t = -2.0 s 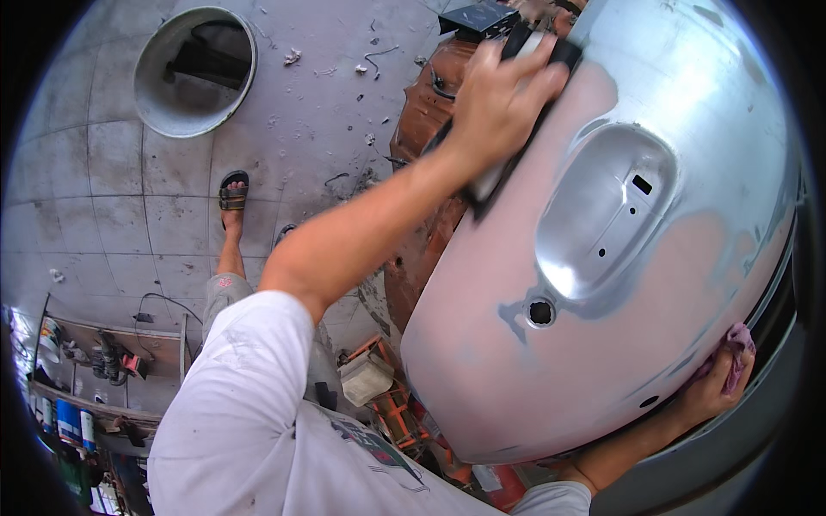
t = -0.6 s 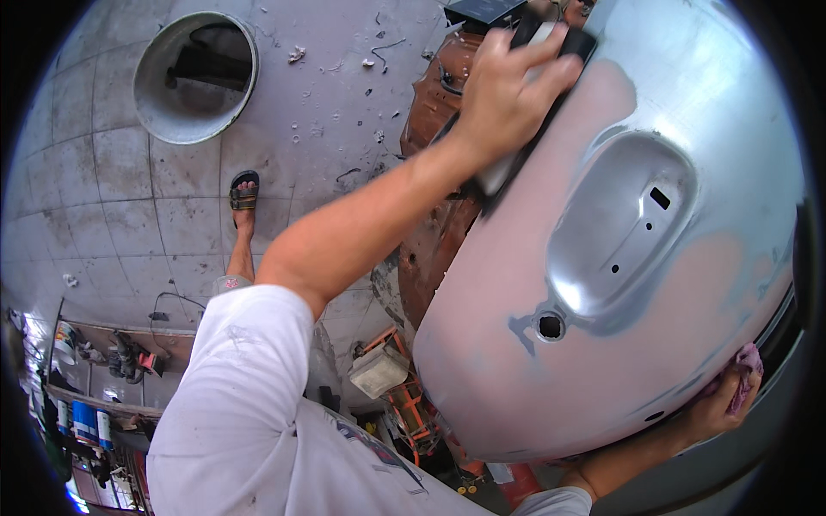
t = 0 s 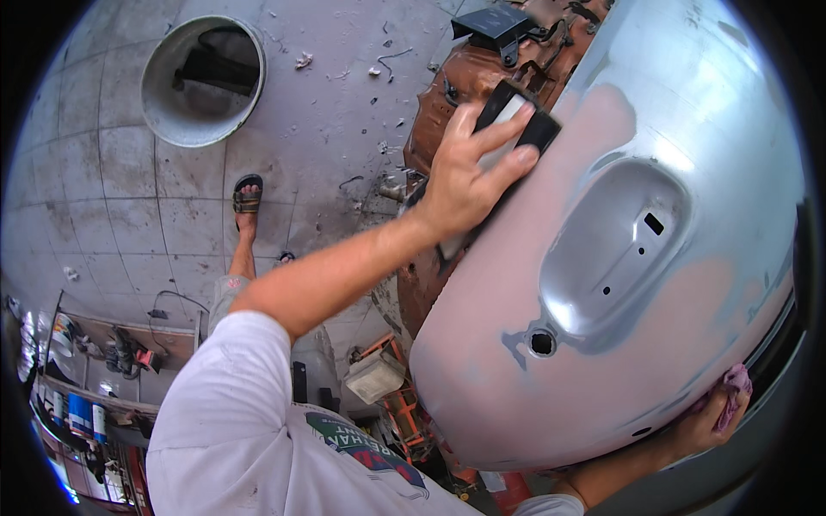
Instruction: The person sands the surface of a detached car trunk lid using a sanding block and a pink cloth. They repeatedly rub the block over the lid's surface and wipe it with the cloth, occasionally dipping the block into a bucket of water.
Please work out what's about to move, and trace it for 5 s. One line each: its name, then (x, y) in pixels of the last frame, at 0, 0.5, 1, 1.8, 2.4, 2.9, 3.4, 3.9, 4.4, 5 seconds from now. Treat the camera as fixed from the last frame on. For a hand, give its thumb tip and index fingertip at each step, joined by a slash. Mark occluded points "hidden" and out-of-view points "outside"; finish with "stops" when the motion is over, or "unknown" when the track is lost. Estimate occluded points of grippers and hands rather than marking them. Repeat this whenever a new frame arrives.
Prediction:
white sanding block with black sandpaper: (490, 168) (528, 114) (558, 105) (490, 203) (524, 145) (475, 221) (425, 312) (408, 355) (413, 346) (468, 244)
pink cloth: (732, 391) (738, 394) (736, 392) (732, 394) (732, 393) (738, 386) (753, 358) (770, 329) (782, 303) (759, 359)
left hand: (530, 162)/(524, 117) (576, 104)/(568, 64) (617, 38)/(590, 13) (518, 201)/(521, 149) (564, 109)/(558, 65) (512, 207)/(517, 157) (450, 305)/(451, 263) (432, 356)/(429, 332) (436, 349)/(434, 319) (493, 255)/(494, 201)
right hand: (727, 387)/(735, 378) (732, 388)/(733, 381) (730, 388)/(738, 380) (723, 392)/(732, 383) (730, 386)/(736, 377) (736, 383)/(741, 371) (749, 349)/(756, 329) (759, 341)/(765, 319) (778, 311)/(780, 289) (754, 352)/(761, 335)

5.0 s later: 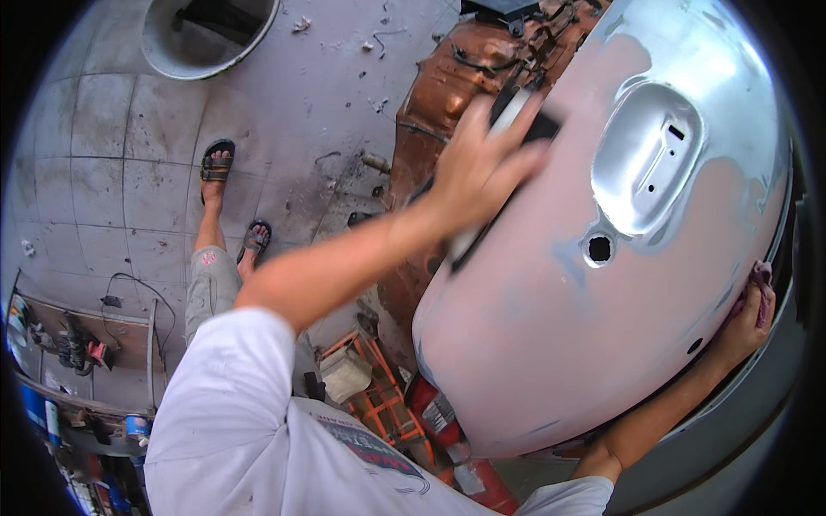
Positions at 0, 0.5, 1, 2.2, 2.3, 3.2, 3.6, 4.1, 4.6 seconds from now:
white sanding block with black sandpaper: (494, 170) (484, 184) (482, 191) (560, 61) (528, 107) (519, 114) (526, 111) (530, 100) (567, 51)
pink cloth: (761, 289) (756, 303) (754, 308) (751, 314) (749, 318) (749, 319) (750, 315) (749, 312) (754, 308)
left hand: (520, 182)/(523, 127) (519, 182)/(519, 132) (510, 202)/(518, 150) (594, 28)/(583, 20) (566, 77)/(556, 44) (558, 92)/(552, 57) (563, 99)/(557, 61) (555, 100)/(563, 63) (594, 49)/(598, 26)
right hand: (756, 283)/(758, 268) (754, 297)/(755, 283) (751, 300)/(752, 289) (746, 312)/(745, 306) (743, 314)/(742, 309) (745, 318)/(747, 307) (746, 312)/(747, 302) (745, 308)/(747, 298) (750, 305)/(750, 294)

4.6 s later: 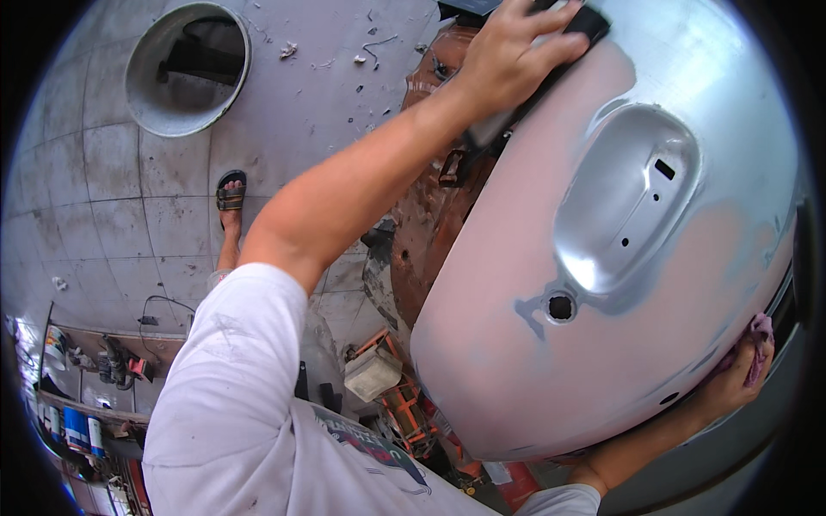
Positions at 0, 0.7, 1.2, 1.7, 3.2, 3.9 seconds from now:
white sanding block with black sandpaper: (539, 71) (449, 243) (416, 308) (404, 340) (439, 269) (520, 87)
pink cloth: (758, 343) (773, 281) (781, 269) (788, 257) (762, 335) (760, 335)
left hand: (569, 65)/(575, 32) (472, 235)/(473, 194) (441, 311)/(437, 280) (423, 340)/(418, 305) (463, 277)/(471, 220) (566, 67)/(561, 29)
right hand: (753, 340)/(755, 327) (771, 281)/(776, 257) unknown

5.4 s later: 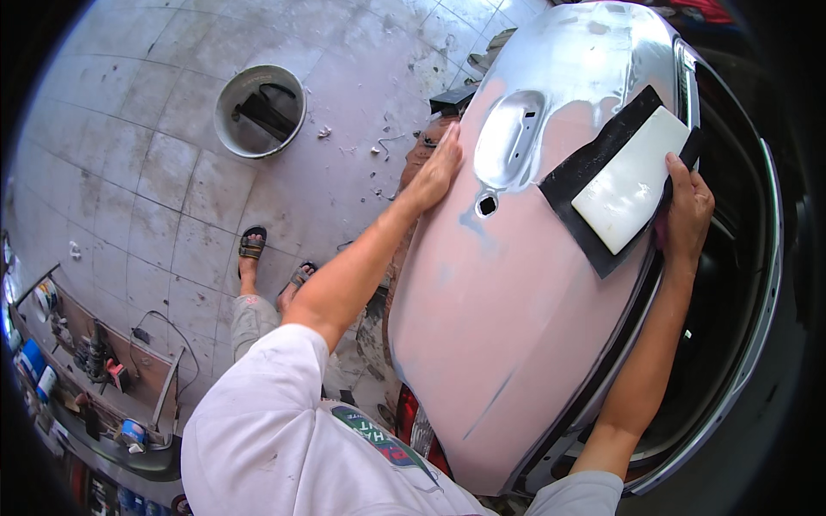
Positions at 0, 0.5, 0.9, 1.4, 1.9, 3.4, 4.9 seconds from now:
white sanding block with black sandpaper: (623, 178) (620, 179) (624, 169) (636, 155) (626, 150) (237, 151) (245, 122)
pink cloth: (661, 230) (659, 232) (665, 222) hidden hidden (268, 158) (252, 155)
left hand: (454, 144)/(453, 125) (477, 89)/(476, 81) (446, 166)/(445, 142) (412, 290)/(408, 245) (394, 384)/(399, 352) (241, 140)/(249, 148) (249, 123)/(257, 124)
right hand: (672, 153)/(659, 161) (673, 150)/(661, 163) (676, 142)/(665, 147) (689, 158)/(679, 124) (670, 137)/(670, 123) (256, 132)/(271, 151) (278, 125)/(274, 138)

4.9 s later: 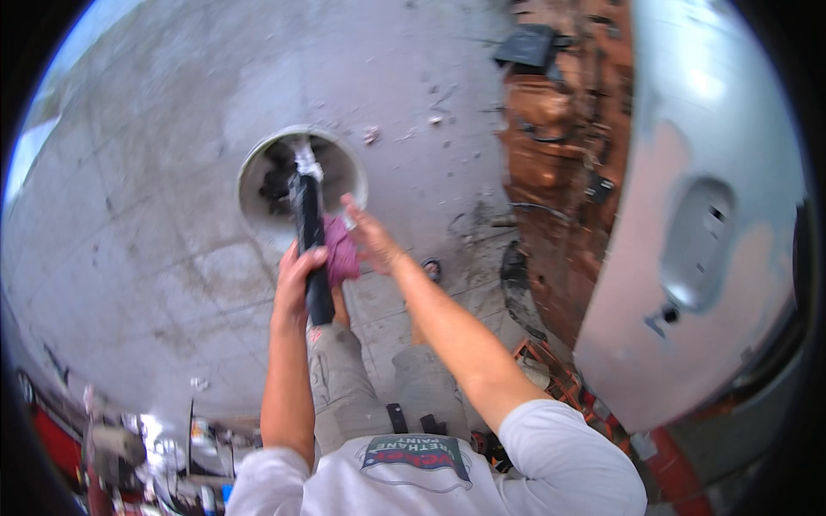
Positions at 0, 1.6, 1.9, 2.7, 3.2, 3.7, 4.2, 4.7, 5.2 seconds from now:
white sanding block with black sandpaper: (312, 245) (502, 370) (520, 372) (561, 337) (568, 366) (555, 346) (537, 326) (563, 339) (592, 248)
pink cloth: (339, 252) (674, 404) (700, 386) (732, 362) (746, 346) (752, 339) (747, 337) (760, 318) (794, 268)
left hand: (323, 250)/(325, 230) (506, 376)/(495, 342) (530, 374)/(519, 342) (582, 338)/(571, 320) (575, 363)/(570, 357) (569, 349)/(561, 341) (556, 324)/(533, 306) (580, 344)/(563, 325) (613, 254)/(588, 220)
right hand: (346, 207)/(341, 205) (664, 404)/(671, 405) (693, 383)/(704, 383) (742, 361)/(751, 349) (757, 354)/(765, 337) (761, 349)/(771, 329) (760, 345)/(768, 327) (775, 322)/(781, 302) unknown

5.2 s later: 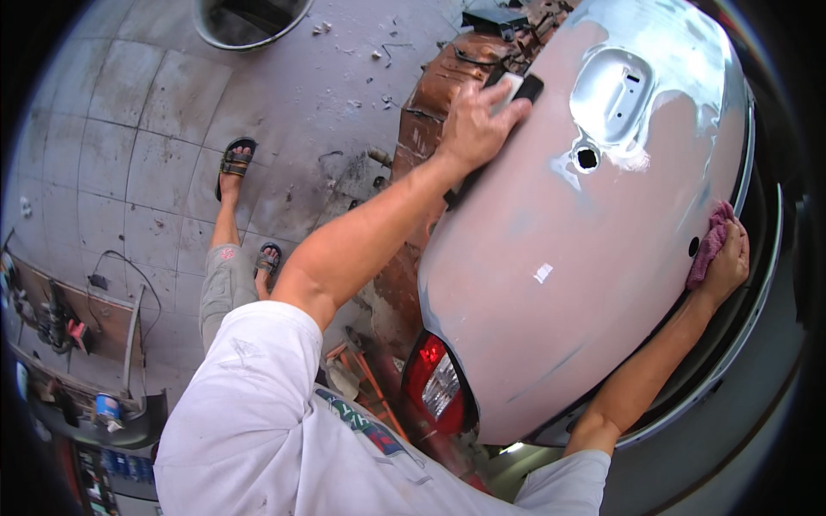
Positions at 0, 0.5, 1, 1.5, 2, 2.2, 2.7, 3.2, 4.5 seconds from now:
white sanding block with black sandpaper: (496, 126) (528, 70) (545, 54) (543, 46) (538, 68) (522, 93) (548, 52) (549, 49) (495, 126)
pink cloth: (711, 240) (702, 259) (705, 266) (702, 265) (697, 276) (696, 283) (701, 281) (703, 283) (704, 248)
left hand: (518, 132)/(500, 101) (550, 71)/(537, 56) (562, 56)/(559, 48) (562, 52)/(551, 33) (562, 54)/(547, 47) (554, 73)/(536, 62) (558, 66)/(561, 41) (559, 64)/(564, 40) (514, 117)/(511, 100)
right hand: (729, 225)/(726, 215) (721, 247)/(720, 236) (720, 258)/(719, 246) (719, 257)/(717, 246) (715, 264)/(714, 252) (714, 270)/(713, 258) (718, 268)/(716, 256) (720, 272)/(718, 261) (730, 228)/(726, 219)

